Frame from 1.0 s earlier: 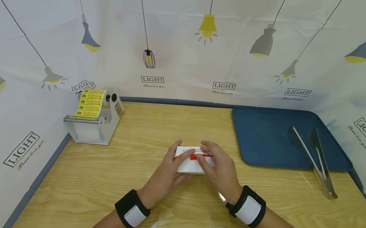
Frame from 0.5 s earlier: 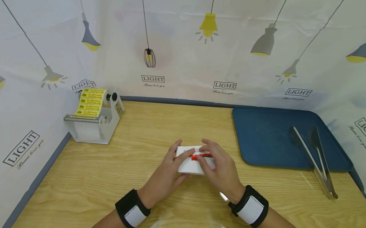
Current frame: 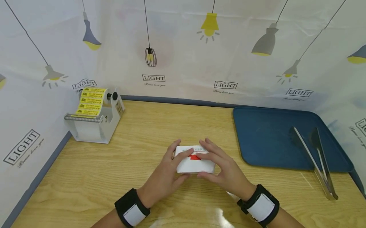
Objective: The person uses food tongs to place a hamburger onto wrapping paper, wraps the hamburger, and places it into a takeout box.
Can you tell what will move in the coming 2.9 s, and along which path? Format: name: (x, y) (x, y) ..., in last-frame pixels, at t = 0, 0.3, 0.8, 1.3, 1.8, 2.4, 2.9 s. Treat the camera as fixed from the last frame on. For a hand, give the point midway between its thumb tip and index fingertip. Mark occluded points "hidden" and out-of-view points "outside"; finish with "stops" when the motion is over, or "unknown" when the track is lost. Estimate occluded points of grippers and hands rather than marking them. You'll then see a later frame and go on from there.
right hand: (197, 163) (196, 162) (196, 160) (195, 160) (197, 154) (200, 151) unknown

